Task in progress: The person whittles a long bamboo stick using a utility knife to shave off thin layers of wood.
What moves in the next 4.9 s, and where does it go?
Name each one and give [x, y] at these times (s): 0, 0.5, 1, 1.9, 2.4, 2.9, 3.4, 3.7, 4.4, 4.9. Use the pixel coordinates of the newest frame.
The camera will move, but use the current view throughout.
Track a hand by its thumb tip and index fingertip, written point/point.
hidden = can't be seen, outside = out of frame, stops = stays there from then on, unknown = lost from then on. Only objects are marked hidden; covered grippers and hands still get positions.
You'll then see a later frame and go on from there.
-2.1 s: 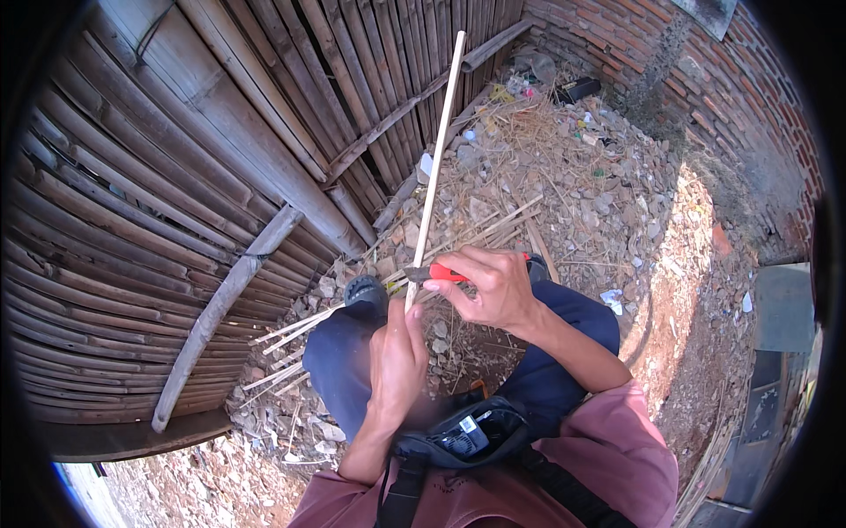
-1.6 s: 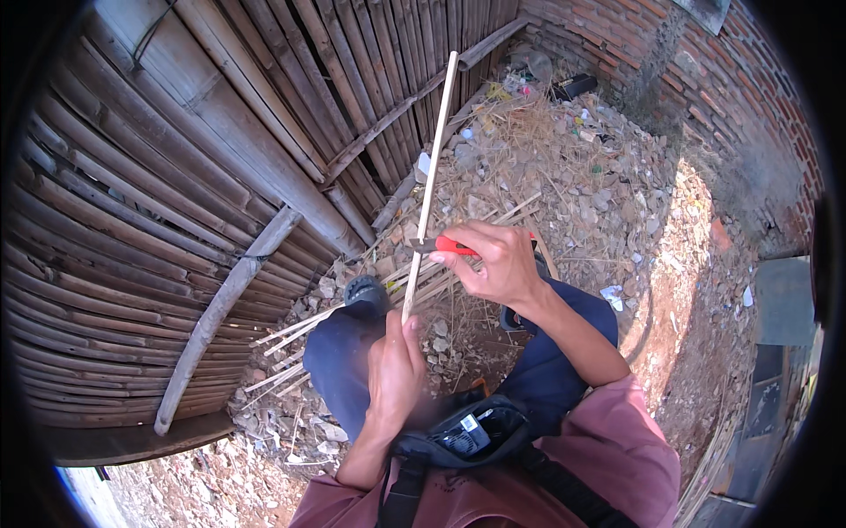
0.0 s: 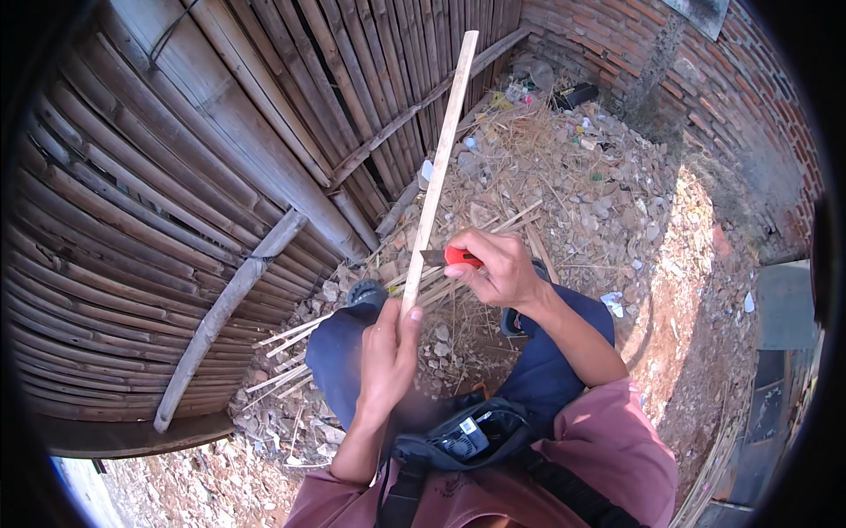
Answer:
long pale bamboo stick: [438, 176] [432, 170] [424, 170] [465, 252] [441, 213] [445, 173] [427, 167] [425, 167] [432, 169] [440, 190]
red utility knife: [465, 257] [441, 287] [441, 284] [537, 142] [532, 146] [445, 275] [440, 278] [439, 275] [447, 263] [477, 216]
left hand: [415, 309]/[414, 315] [411, 309]/[412, 312] [411, 308]/[412, 313] [425, 368]/[417, 376] [414, 330]/[403, 335] [430, 298]/[416, 293] [419, 292]/[409, 293] [415, 293]/[407, 300] [423, 297]/[409, 305] [426, 312]/[416, 323]
right hand: [441, 270]/[453, 250] [422, 308]/[434, 285] [420, 304]/[434, 282] [520, 124]/[521, 131] [526, 148]/[526, 153] [427, 289]/[436, 270] [423, 293]/[429, 274] [422, 287]/[430, 269] [426, 278]/[437, 261] [455, 221]/[467, 213]

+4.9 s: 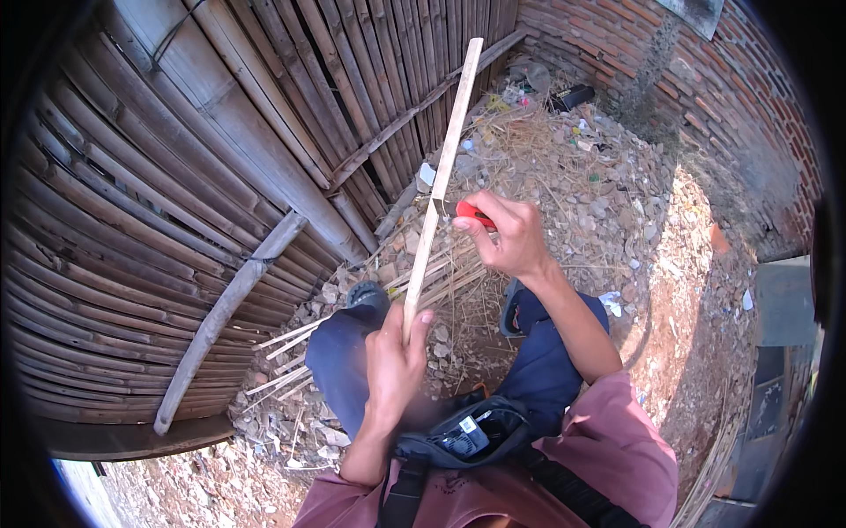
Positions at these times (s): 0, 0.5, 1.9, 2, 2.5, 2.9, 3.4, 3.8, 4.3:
long pale bamboo stick: [439, 190] [463, 251] [463, 201] [461, 201] [462, 201] [433, 187] [416, 181] stops
red utility knife: [476, 215] [545, 144] [510, 202] [510, 206] [502, 213] [460, 253] [433, 294] stops
left hand: [426, 310]/[416, 321] [427, 367]/[411, 384] [433, 309]/[424, 315] [433, 309]/[423, 314] [434, 309]/[426, 317] [426, 311]/[413, 302] [419, 309]/[401, 296] stops
right hand: [454, 220]/[466, 212] [526, 134]/[528, 138] [473, 196]/[464, 189] [471, 206]/[462, 194] [460, 224]/[449, 206] [439, 268]/[446, 252] [410, 314]/[426, 291] [408, 315]/[427, 293] [408, 317]/[429, 297]

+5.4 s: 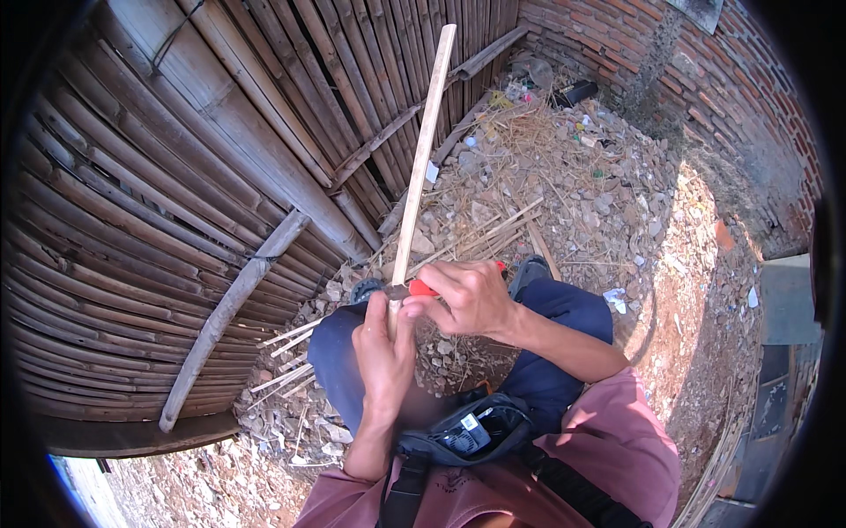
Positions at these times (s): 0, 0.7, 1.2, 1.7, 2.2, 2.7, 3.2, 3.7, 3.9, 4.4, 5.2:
long pale bamboo stick: [418, 178] [429, 195] [416, 188] [415, 180] [412, 177] [408, 174] [407, 179] [423, 192] [426, 193] [429, 186] [434, 197]
red utility knife: [431, 285] [479, 206] [465, 228] [426, 296] [424, 299] [425, 294] [423, 295] [448, 245] [451, 238] [439, 276] [462, 231]
left hand: [411, 300]/[399, 304] [417, 317]/[405, 319] [413, 316]/[407, 311] [418, 311]/[402, 289] [413, 312]/[406, 293] [404, 306]/[397, 280] [400, 307]/[394, 286] [406, 314]/[393, 291] [405, 315]/[396, 292] [404, 308]/[399, 296] [405, 326]/[404, 319]
right hand: [408, 301]/[429, 285] [452, 213]/[470, 211] [451, 235]/[458, 222] [414, 311]/[418, 291] [409, 313]/[420, 294] [411, 310]/[418, 291] [406, 310]/[421, 292] [424, 262]/[438, 249] [432, 248]/[445, 237] [419, 289]/[432, 272] [441, 242]/[457, 233]

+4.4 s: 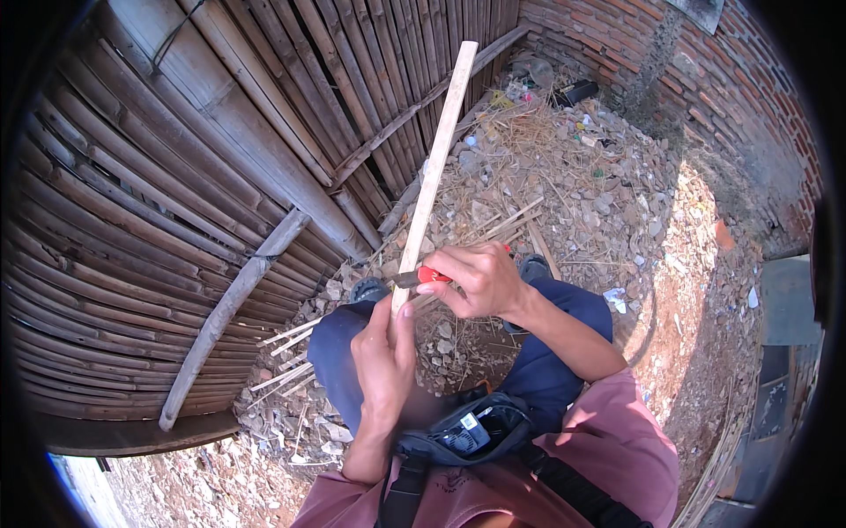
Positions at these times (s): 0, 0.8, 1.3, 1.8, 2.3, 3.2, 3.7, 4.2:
long pale bamboo stick: [430, 185] [435, 196] [466, 268] [420, 222] [454, 204] [423, 187] stops
red utility knife: [439, 275] [462, 230] [541, 139] [510, 188] [494, 206] [433, 288] [427, 301] [427, 300]
left hand: [404, 306]/[400, 294] [405, 324]/[404, 317] [414, 372]/[413, 369] [407, 323]/[403, 334] [432, 309]/[424, 319] [432, 307]/[411, 305] [432, 317]/[389, 285] [430, 315]/[400, 283]
right hand: [419, 288]/[432, 270] [441, 240]/[457, 231] [521, 132]/[522, 136] [494, 161]/[474, 156] [466, 201]/[457, 199] [418, 304]/[427, 285] [414, 315]/[422, 299] [410, 315]/[425, 298]

